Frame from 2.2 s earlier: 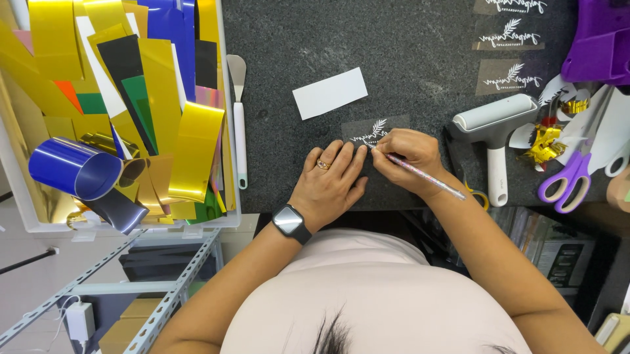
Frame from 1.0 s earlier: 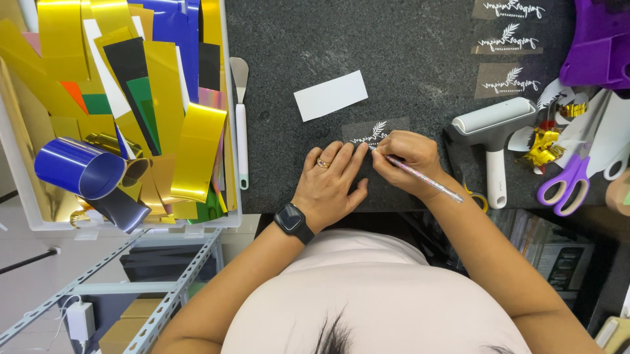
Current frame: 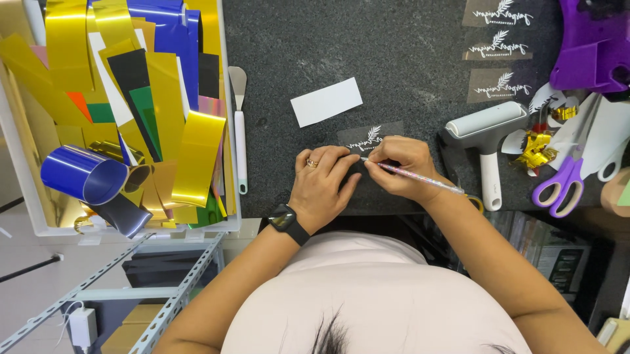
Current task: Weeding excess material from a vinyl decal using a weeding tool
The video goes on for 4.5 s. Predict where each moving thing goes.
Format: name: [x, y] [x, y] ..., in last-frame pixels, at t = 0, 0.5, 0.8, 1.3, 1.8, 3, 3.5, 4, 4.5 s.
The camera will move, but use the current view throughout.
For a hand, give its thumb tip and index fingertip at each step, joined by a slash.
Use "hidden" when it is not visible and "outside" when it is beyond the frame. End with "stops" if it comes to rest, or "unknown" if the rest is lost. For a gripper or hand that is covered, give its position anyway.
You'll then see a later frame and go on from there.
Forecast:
pink glitter weeding pen: [411, 175] [450, 158] [422, 182] [410, 183] [410, 183] [409, 184] [409, 183] [415, 173] [415, 174]
left hand: [358, 174]/[360, 154] [359, 169]/[361, 152] [357, 168]/[358, 153] [357, 168]/[356, 154] [356, 169]/[357, 154] [357, 169]/[357, 154] [355, 170]/[362, 153] [358, 161]/[356, 161] [356, 160]/[356, 160]
right hand: [365, 161]/[373, 165] [408, 142]/[415, 135] [376, 162]/[383, 161] [369, 160]/[376, 168] stops

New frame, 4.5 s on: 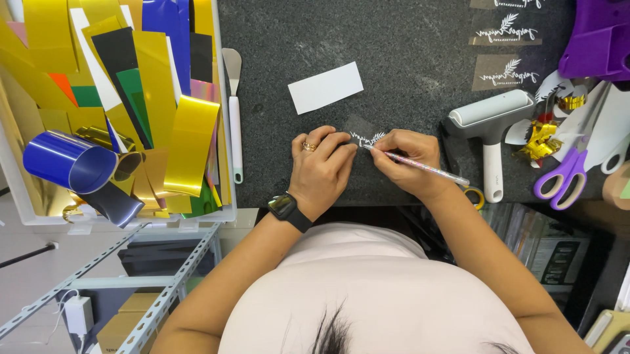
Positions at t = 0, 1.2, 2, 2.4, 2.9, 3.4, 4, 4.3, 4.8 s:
pink glitter weeding pen: [415, 164] [414, 164] [416, 163] [417, 162] [417, 162] [417, 161] [418, 161] [423, 159] [435, 146]
left hand: [355, 150]/[355, 150] [356, 153]/[357, 150] [355, 153]/[357, 150] [356, 153]/[357, 149] [355, 153]/[356, 150] [355, 153]/[356, 150] [362, 150]/[361, 146] [362, 148]/[360, 148] [356, 182]/[347, 180]
right hand: [370, 148]/[376, 154] [372, 148]/[377, 155] [372, 148]/[377, 155] [372, 147]/[378, 155] [372, 148]/[377, 155] [372, 148]/[377, 154] [373, 148]/[379, 155] [376, 149]/[382, 154] [384, 137]/[385, 136]

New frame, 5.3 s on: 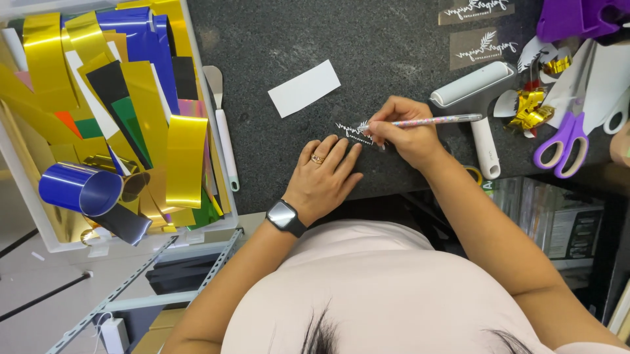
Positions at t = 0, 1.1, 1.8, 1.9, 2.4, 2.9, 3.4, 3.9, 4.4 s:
pink glitter weeding pen: [421, 122] [417, 113] [434, 163] [431, 166] [423, 174] [422, 173] [410, 186] [412, 180] [416, 180]
left hand: [362, 174]/[361, 146] [360, 171]/[352, 138] [358, 170]/[346, 142] [361, 174]/[353, 143] [372, 188]/[376, 150] stops
right hand: [369, 124]/[371, 121] [369, 113]/[371, 109] [392, 142]/[400, 136] [389, 144]/[395, 142] [381, 146]/[386, 156] stops

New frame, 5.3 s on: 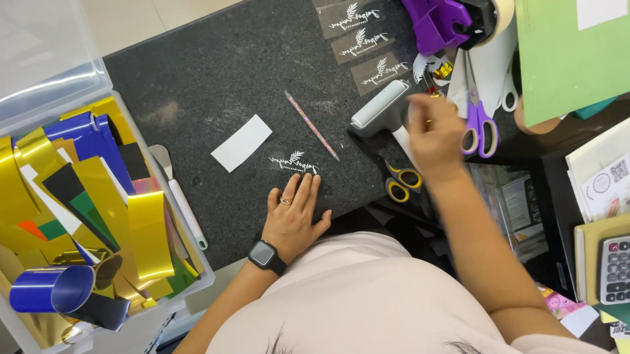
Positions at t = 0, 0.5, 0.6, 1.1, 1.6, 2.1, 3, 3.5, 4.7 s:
red curved tweezers: [431, 88] [431, 88] [431, 88] [434, 93] [427, 112] [335, 174] [334, 173] [339, 134] [323, 134]
right hand: [416, 107]/[411, 99] [434, 122]/[425, 107] [415, 135]/[413, 118] [435, 106]/[439, 97] [433, 123]/[423, 98] [336, 176]/[333, 168] [332, 172]/[331, 167] [344, 136]/[337, 120] [313, 139]/[322, 136]

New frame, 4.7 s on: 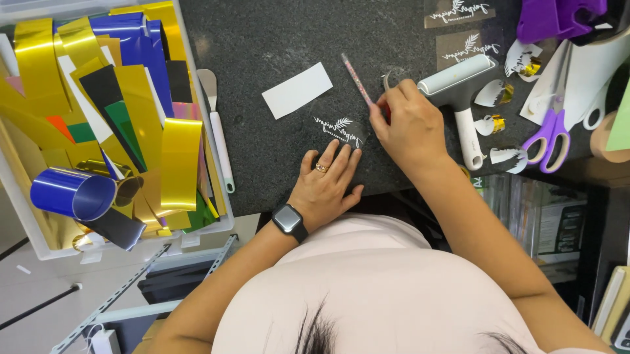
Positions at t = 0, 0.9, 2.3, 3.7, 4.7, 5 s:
pink glitter weeding pen: [361, 90] [403, 136] [391, 171] [390, 162] stops
right hand: [373, 106]/[384, 105] [398, 122]/[389, 106] [354, 144]/[361, 151] [350, 142]/[358, 149] stops

